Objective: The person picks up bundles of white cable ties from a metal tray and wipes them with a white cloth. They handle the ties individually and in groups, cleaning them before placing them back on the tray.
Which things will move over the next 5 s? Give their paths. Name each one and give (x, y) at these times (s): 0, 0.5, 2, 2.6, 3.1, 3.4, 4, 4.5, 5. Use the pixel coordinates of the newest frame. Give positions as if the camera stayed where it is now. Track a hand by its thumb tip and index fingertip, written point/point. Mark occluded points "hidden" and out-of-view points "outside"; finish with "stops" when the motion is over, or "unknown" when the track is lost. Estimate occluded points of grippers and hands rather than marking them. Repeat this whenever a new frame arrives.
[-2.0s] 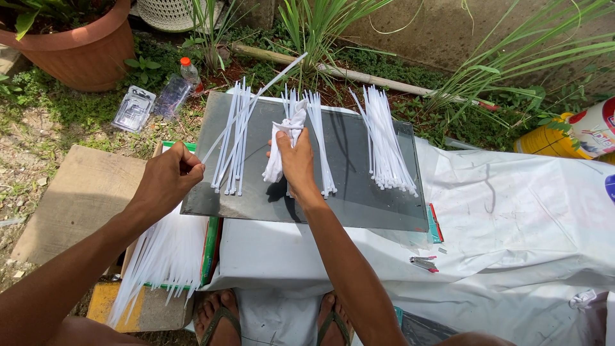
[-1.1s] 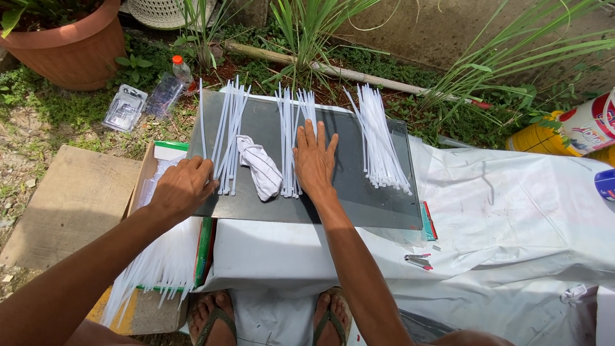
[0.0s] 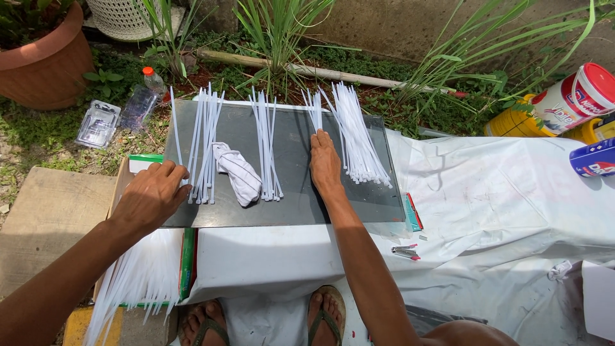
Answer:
small bundle of white cable ties: (266, 146) (264, 144) (291, 138) stops
right hand: (313, 149)/(313, 135) (256, 152)/(267, 133) (281, 137)/(285, 127) (285, 147)/(289, 123) (301, 140)/(313, 122) (305, 148)/(315, 131) (336, 142)/(354, 120) (349, 139)/(351, 130) (361, 145)/(363, 135)

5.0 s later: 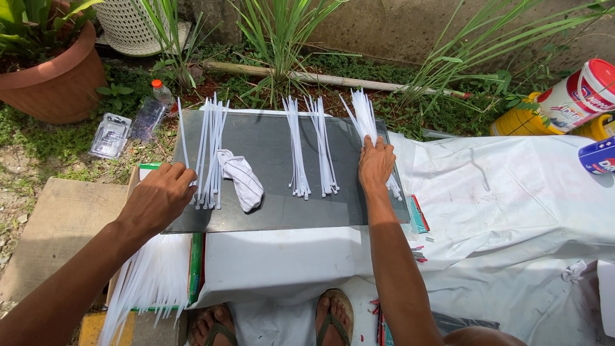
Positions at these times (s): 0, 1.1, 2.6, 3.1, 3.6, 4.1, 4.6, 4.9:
white cloth: (241, 180) (241, 180) (243, 167) (245, 168) (246, 169) (233, 153) (219, 180) (239, 144)
single white cable tie: hidden hidden hidden (148, 251) (72, 242) (39, 122) (142, 95) (259, 114)
left hand: (193, 187)/(190, 181) (172, 180)/(168, 172) (152, 208)/(145, 206) (156, 264)/(154, 266) (78, 235)/(84, 238) (118, 175)/(123, 168) (187, 113)/(197, 117) (221, 192)/(217, 186)
right hand: (364, 149)/(366, 139) (267, 152)/(272, 132) (253, 178)/(247, 168) (255, 175)/(249, 170) (256, 163)/(255, 163) (245, 140)/(242, 137) (223, 156)/(220, 161) (253, 131)/(249, 138)

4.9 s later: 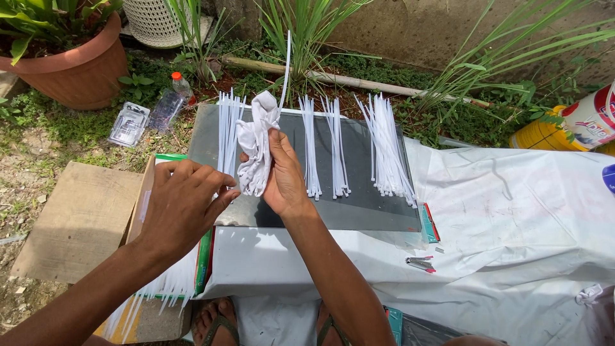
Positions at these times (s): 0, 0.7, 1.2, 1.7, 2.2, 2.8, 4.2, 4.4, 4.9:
white cloth: (258, 142) (235, 145) (260, 143) (341, 123) (227, 155) (353, 107) (366, 112) (248, 151) (262, 142)
single white cable tie: (279, 113) (250, 98) (284, 112) (192, 66) (251, 93) (275, 128) (192, 61) (227, 82) (283, 106)
left hand: (236, 189)/(232, 183) (243, 185)/(242, 187) (238, 196)/(233, 202) (190, 158)/(186, 161) (234, 175)/(229, 174) (191, 161)/(187, 160) (170, 149)/(171, 147) (206, 153)/(207, 152) (230, 190)/(229, 192)
right hand: (272, 130)/(267, 136) (243, 148)/(243, 151) (274, 128)/(273, 134) (366, 108)/(351, 98) (237, 143)/(229, 144) (383, 92)/(372, 80) (389, 94)/(376, 84) (268, 126)/(256, 117) (262, 119)/(259, 112)

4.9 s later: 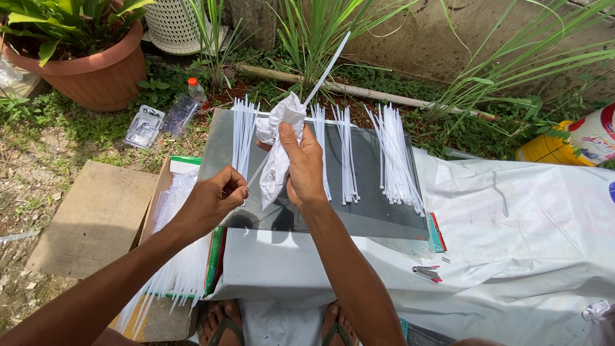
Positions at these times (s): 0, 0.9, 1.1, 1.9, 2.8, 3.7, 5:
white cloth: (280, 144) (313, 147) (309, 151) (292, 164) (289, 164) (280, 175) (252, 186)
single white cable tie: (300, 111) (230, 156) (230, 162) hidden hidden hidden hidden
single white cable tie: hidden hidden hidden (158, 239) (139, 210) (194, 131) (231, 169)
left hand: (244, 190)/(243, 192) (212, 193)/(210, 195) (216, 200)/(213, 200) (165, 269)/(160, 252) (110, 210)/(120, 212) (132, 170)/(134, 182) (225, 167)/(222, 166)
right hand: (281, 123)/(277, 116) (321, 125)/(319, 122) (315, 128)/(312, 128) (292, 145)/(289, 149) (290, 147)/(284, 148) (297, 152)/(278, 147) (240, 183)/(243, 185)

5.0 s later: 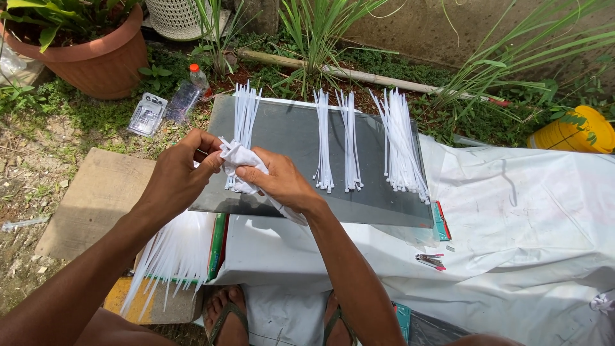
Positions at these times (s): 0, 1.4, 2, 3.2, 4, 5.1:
white cloth: (252, 171) (248, 173) (324, 138) (368, 116) (338, 122) (371, 112)
single white cable tie: (231, 154) (232, 160) (73, 46) (228, 74) (276, 144) (281, 133)
left hand: (224, 152)/(221, 151) (210, 151)/(210, 151) (73, 89)/(57, 95) (192, 154)/(186, 152) (217, 176)/(214, 171) (209, 162)/(206, 157)
right hand: (239, 168)/(243, 170) (243, 168)/(247, 175) (333, 117)/(320, 110) (385, 110)/(373, 102) (351, 106)/(341, 103) (382, 103)/(371, 96)

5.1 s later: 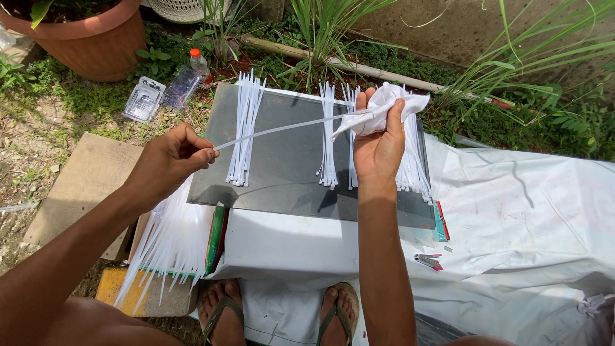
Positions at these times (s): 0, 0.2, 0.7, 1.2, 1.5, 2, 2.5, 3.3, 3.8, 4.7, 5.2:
white cloth: (381, 110) (334, 125) (267, 143) (418, 117) (356, 128) (319, 139) (313, 143) (296, 146) (282, 147) (261, 155) (296, 135)
single white cable tie: (288, 127) (248, 81) (326, 90) (271, 116) (228, 124) (233, 139) hidden hidden hidden hidden hidden
single white cable tie: hidden hidden hidden hidden hidden hidden hidden (139, 208) (104, 181) (284, 99) (324, 108)
left hand: (211, 154)/(208, 150) (209, 134)/(205, 130) (244, 156)/(239, 153) (206, 167)/(201, 164) (213, 165)/(208, 163) (221, 182)/(220, 178) (169, 244)/(152, 230) (117, 212)/(117, 218) (61, 162)/(50, 166) (233, 98)/(230, 57) (255, 176)/(257, 178)
right hand: (394, 101)/(382, 93) (352, 117)/(339, 106) (280, 127)/(270, 121) (440, 105)/(428, 98) (380, 107)/(372, 101) (332, 114)/(326, 111) (319, 122)/(314, 116) (301, 128)/(293, 121) (290, 128)/(278, 124) (267, 138)/(254, 135) (310, 118)/(298, 116)

